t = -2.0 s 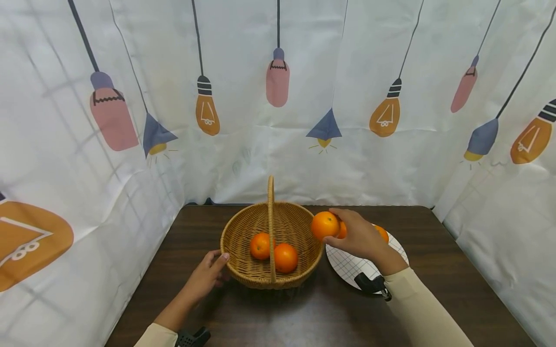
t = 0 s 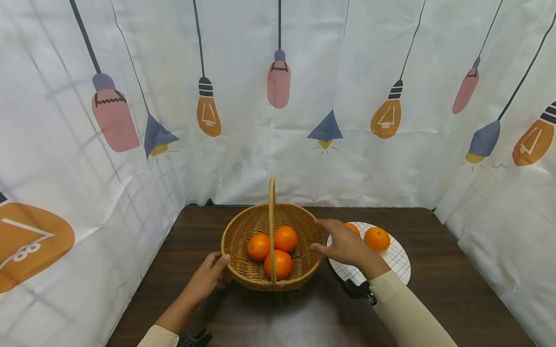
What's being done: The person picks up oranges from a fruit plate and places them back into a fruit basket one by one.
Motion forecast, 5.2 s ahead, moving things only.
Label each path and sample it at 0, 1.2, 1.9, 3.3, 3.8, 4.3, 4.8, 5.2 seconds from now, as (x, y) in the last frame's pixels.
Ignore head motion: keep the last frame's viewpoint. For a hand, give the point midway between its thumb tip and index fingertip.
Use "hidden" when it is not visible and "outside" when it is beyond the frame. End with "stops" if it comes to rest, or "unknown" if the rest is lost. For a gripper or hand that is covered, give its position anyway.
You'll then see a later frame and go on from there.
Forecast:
right hand: (305, 236) (333, 242) (353, 239) (369, 238) (370, 238) (372, 239) (372, 242) (372, 244)

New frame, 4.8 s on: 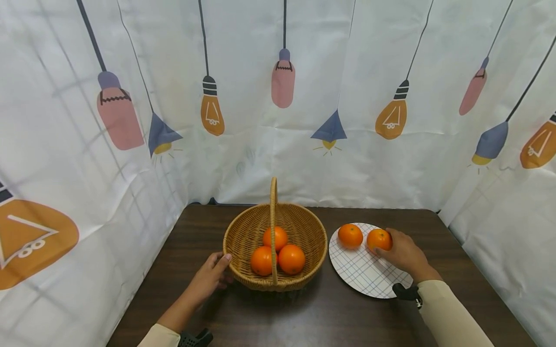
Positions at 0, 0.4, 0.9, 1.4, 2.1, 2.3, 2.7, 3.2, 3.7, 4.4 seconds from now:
orange: (379, 241) (378, 244) (379, 246) (376, 241) (371, 237) (370, 236) (368, 236) (364, 234) (360, 232) (351, 228)
right hand: (375, 243) (375, 246) (375, 247) (371, 243) (367, 238) (366, 238) (363, 236) (359, 235) (356, 232) (347, 229)

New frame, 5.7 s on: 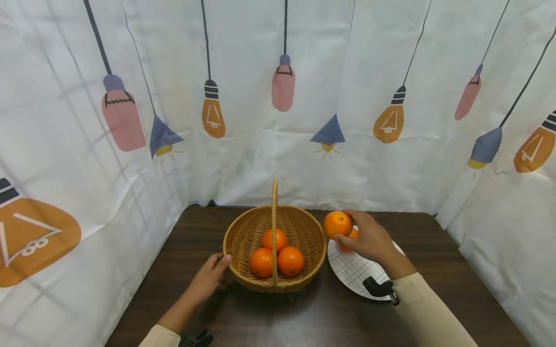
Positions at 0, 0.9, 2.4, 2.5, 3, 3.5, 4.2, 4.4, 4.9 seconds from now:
orange: (337, 226) (327, 226) (310, 232) (310, 232) (294, 238) stops
right hand: (332, 226) (321, 227) (303, 232) (303, 233) (309, 234) (321, 236) (335, 237) (337, 238) (342, 239)

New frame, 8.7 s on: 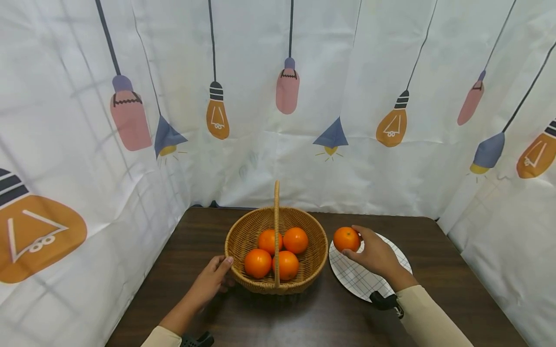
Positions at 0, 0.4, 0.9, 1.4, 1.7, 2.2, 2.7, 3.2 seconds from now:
orange: (347, 240) (346, 238) (346, 238) (342, 235) (339, 233) (333, 231) (321, 233) (310, 246)
right hand: (341, 242) (341, 240) (340, 239) (337, 236) (334, 235) (326, 233) (315, 234) (308, 240)

